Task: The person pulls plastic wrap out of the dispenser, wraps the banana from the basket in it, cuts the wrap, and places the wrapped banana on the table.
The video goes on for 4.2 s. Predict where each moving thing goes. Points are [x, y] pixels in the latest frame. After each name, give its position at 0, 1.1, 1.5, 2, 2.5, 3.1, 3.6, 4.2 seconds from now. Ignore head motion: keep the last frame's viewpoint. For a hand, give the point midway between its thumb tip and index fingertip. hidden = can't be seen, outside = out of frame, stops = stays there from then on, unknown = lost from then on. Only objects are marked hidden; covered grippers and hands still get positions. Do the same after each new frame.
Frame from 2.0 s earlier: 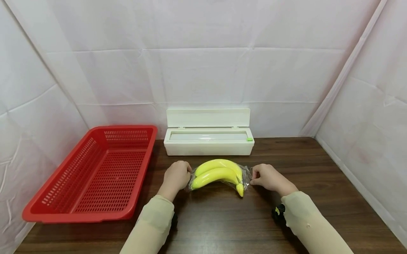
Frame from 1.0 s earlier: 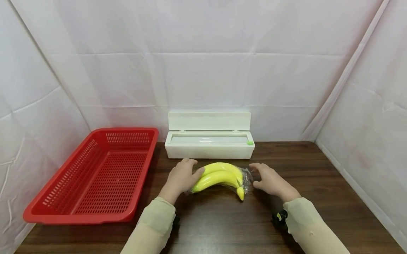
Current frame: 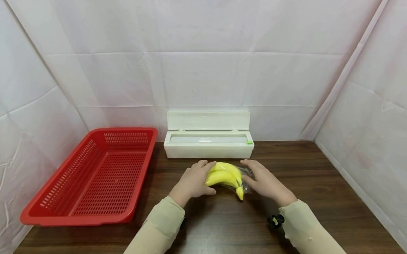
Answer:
yellow banana bunch in plastic wrap: [221, 174] [219, 174] [217, 177] [212, 178] [209, 173] [207, 169] stops
right hand: [241, 167] [229, 172] [228, 172] [228, 170] [229, 160] [238, 156] [238, 163] [234, 169]

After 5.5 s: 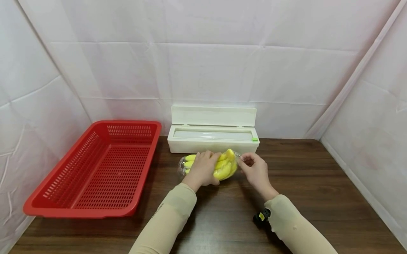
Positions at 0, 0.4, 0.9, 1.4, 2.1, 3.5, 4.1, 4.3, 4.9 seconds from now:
left hand: [221, 166] [222, 166] [222, 166] [221, 166] [222, 166] [216, 164] [217, 171] [220, 175] [225, 176]
right hand: [239, 159] [235, 162] [235, 162] [235, 157] [233, 160] [227, 144] [222, 142] [221, 142] [217, 140]

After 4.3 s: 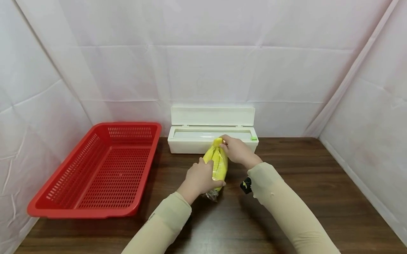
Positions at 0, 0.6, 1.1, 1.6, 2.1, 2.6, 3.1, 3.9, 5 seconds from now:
left hand: [219, 174] [224, 175] [223, 176] [216, 181] [215, 180] [215, 180] [213, 179] [212, 179] [211, 183]
right hand: [220, 142] [216, 140] [216, 139] [216, 139] [222, 152] [222, 162] [224, 179] [223, 174] [221, 185]

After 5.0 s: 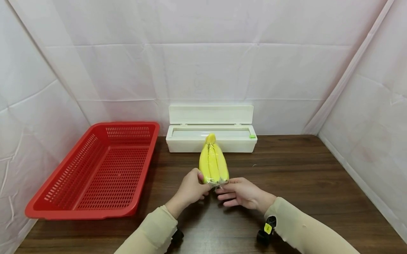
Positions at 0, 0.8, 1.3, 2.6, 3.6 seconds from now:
left hand: [210, 181] [210, 180] [205, 172] [209, 172] unknown

